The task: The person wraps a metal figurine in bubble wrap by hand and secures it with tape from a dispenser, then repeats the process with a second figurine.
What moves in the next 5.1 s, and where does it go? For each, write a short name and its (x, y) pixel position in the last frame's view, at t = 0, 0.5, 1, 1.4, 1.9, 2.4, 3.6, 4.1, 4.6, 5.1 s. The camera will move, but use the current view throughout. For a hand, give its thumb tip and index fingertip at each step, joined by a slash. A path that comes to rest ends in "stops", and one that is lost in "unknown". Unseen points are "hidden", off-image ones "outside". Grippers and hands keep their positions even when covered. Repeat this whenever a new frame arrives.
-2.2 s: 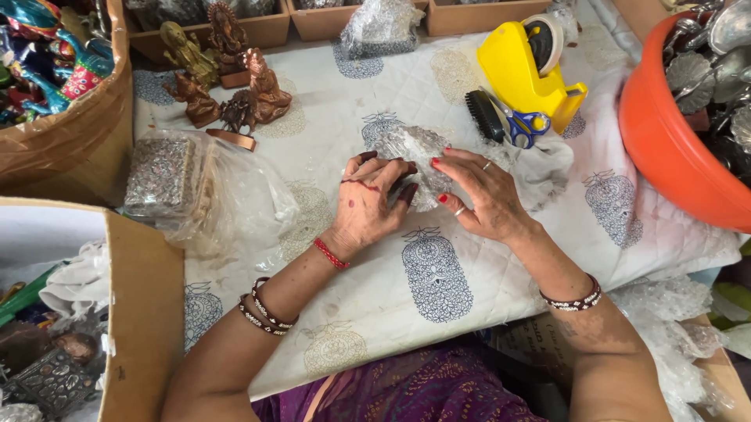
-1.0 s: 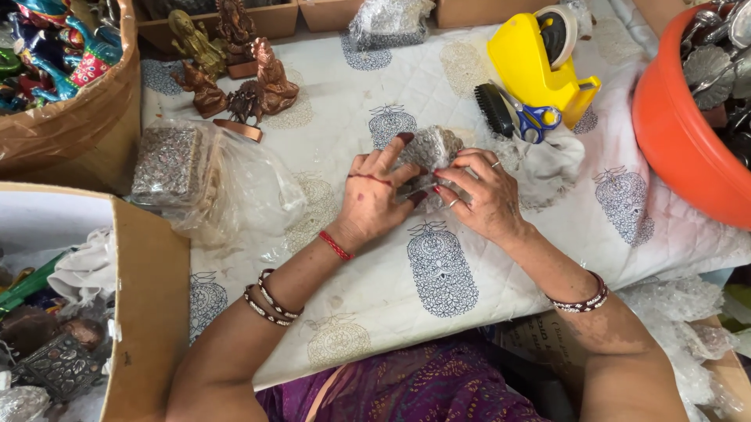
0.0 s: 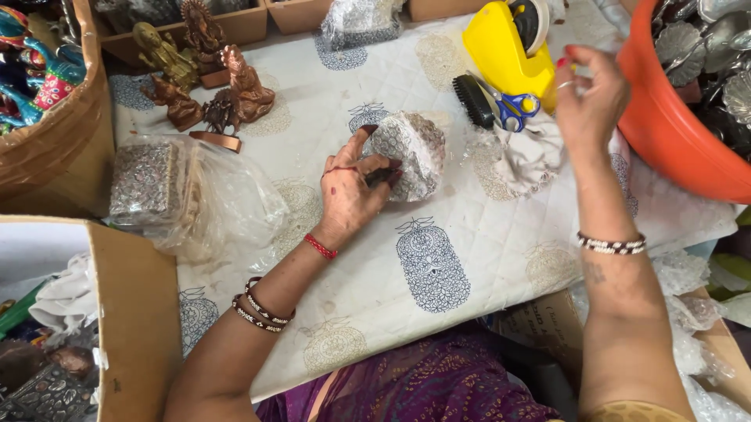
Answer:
left hand: (396, 179)/(393, 167) (395, 181)/(395, 170) (392, 185)/(393, 172) (396, 183)/(396, 170) (395, 184)/(396, 171) (397, 185)/(398, 173) (394, 181)/(396, 166) (388, 186)/(395, 165) (388, 186)/(405, 156) (390, 179)/(399, 152)
right hand: (561, 70)/(561, 54) (557, 64)/(560, 60) (560, 53)/(558, 50) (572, 65)/(570, 64) (566, 87)/(567, 87) (559, 90)/(563, 89) (447, 142)/(445, 141) (417, 166)/(421, 175) (417, 168)/(423, 182) (412, 172)/(426, 185)

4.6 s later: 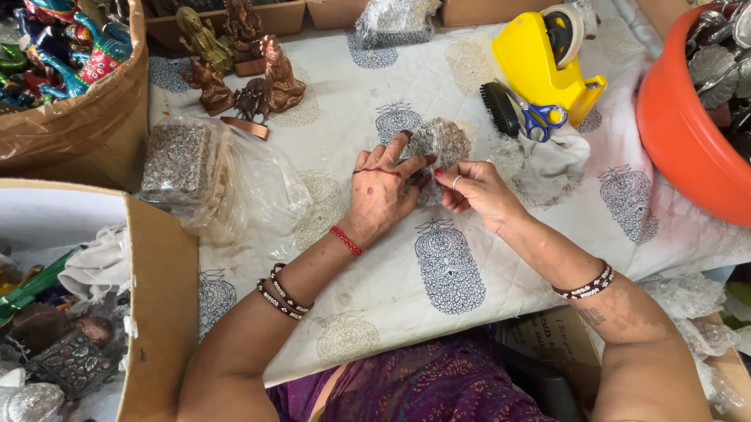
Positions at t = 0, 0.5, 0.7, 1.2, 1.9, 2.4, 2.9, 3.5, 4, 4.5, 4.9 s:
bubble-wrapped metal figurine: (438, 154) (434, 150) (429, 145) (418, 134) (418, 132) (417, 131) (401, 121) (379, 112) (411, 128) (435, 141) (442, 144)
left hand: (411, 187)/(431, 159) (414, 181)/(426, 156) (412, 173)/(416, 148) (403, 150)/(398, 129) (385, 156)/(387, 118) (407, 162)/(393, 133) (385, 158)/(375, 123) (348, 129)/(350, 123) (380, 138)/(387, 134) (395, 150)/(406, 131) (395, 170)/(413, 135)
right hand: (441, 173)/(446, 186) (435, 176)/(448, 190) (433, 173)/(448, 184) (454, 146)/(459, 160) (445, 166)/(446, 149) (445, 164)/(446, 146) (442, 166)/(440, 151) (444, 162)/(440, 148) (447, 159)/(440, 141) (460, 153)/(448, 147) (468, 147)/(462, 143)

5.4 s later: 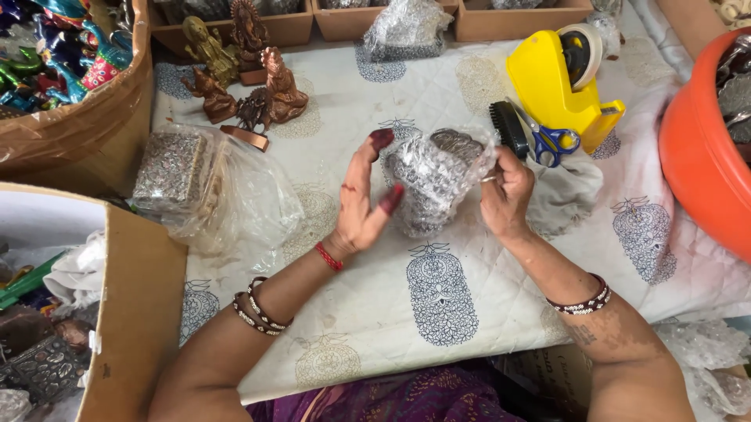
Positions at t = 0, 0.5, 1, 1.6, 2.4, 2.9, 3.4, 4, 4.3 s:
bubble-wrapped metal figurine: (437, 178) (439, 209) (435, 209) (434, 210) (427, 181) (428, 175) (431, 171) (433, 170) (466, 187)
left hand: (398, 188)/(385, 137) (436, 243)/(427, 200) (424, 208)/(425, 191) (414, 194)/(422, 183) (385, 164)/(400, 148) (388, 173)/(394, 175) (391, 190)/(394, 165) (387, 186)/(394, 172) (403, 204)/(421, 189)
right hand: (483, 162)/(477, 163) (464, 192)/(464, 179) (459, 192)/(462, 179) (456, 192)/(459, 177) (470, 164)/(466, 159) (475, 151)/(466, 148) (474, 149)/(460, 158) (475, 152)/(456, 142) (482, 155)/(457, 147)

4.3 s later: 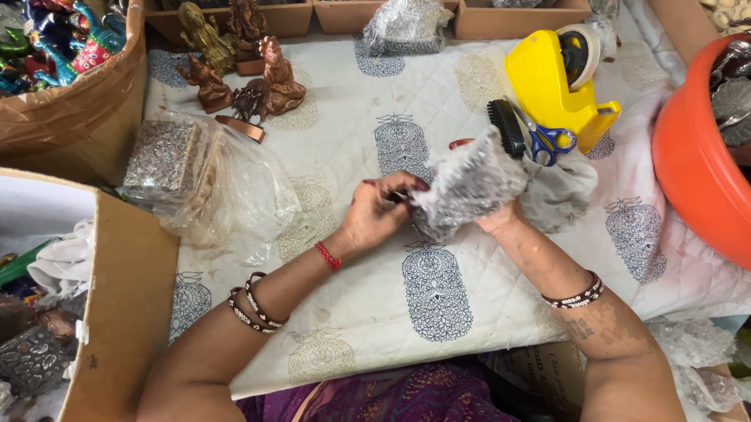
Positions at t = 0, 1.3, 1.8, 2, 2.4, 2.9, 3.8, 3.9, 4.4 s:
bubble-wrapped metal figurine: (467, 186) (473, 240) (473, 229) (473, 228) (452, 183) (416, 138) stops
left hand: (404, 202)/(423, 187) (440, 259)/(441, 181) (447, 254)/(441, 191) (449, 252)/(450, 214) (428, 211)/(423, 199) (396, 171)/(369, 164) (395, 171)/(376, 157) (398, 170)/(377, 157) (399, 172)/(376, 121)
right hand: (484, 155)/(459, 146) (463, 171)/(452, 194) (464, 153)/(457, 170) (462, 154)/(458, 167) (461, 154)/(456, 146) (479, 159)/(484, 141) (414, 189)/(415, 142) (418, 187)/(415, 143) (427, 195)/(422, 145)

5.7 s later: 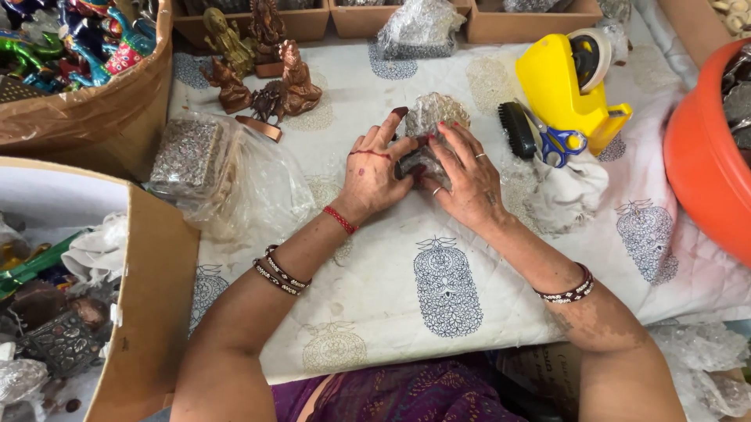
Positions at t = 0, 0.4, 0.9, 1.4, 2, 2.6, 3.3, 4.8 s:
left hand: (410, 178)/(419, 144) (413, 160)/(406, 136) (407, 157)/(401, 135) (406, 158)/(400, 137) (405, 160)/(399, 138) (406, 159)/(401, 138) (405, 158)/(401, 136) (411, 183)/(421, 154)
right hand: (430, 183)/(434, 143) (539, 114)/(539, 106) (615, 96)/(620, 97) (612, 95)/(609, 95) (636, 96)/(634, 96) (622, 124)/(635, 114) (622, 130)/(624, 129) (430, 159)/(434, 171)

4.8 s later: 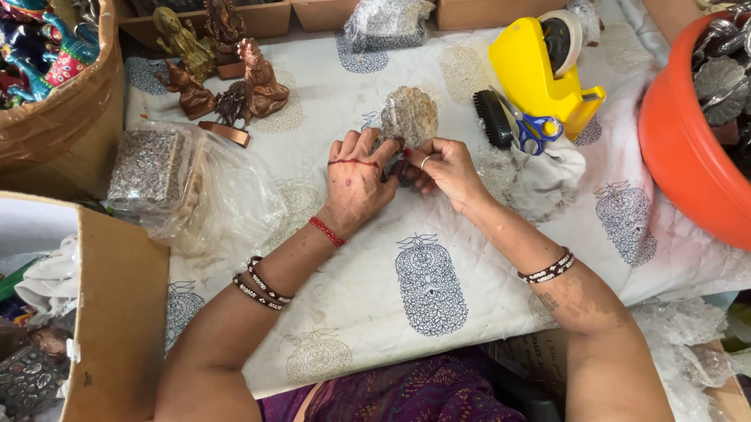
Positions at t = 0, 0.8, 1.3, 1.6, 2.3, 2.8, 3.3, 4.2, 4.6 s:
bubble-wrapped metal figurine: (408, 124) (404, 126) (379, 109) (388, 134) (389, 148) (401, 179) (429, 161) (461, 139) (460, 141)
left hand: (390, 178)/(399, 148) (392, 163)/(395, 146) (350, 135)/(354, 124) (356, 139)/(359, 131) (337, 151)/(354, 136) (365, 160)/(386, 140) (390, 135)/(403, 124) (404, 130)/(420, 100) (405, 132)/(420, 105)
right hand: (408, 152)/(413, 163) (414, 166)/(429, 168) (441, 141)/(448, 104) (432, 147)/(438, 108) (455, 139)/(454, 106) (419, 183)/(436, 142) (489, 140)/(477, 121) (532, 110)/(515, 78) outside

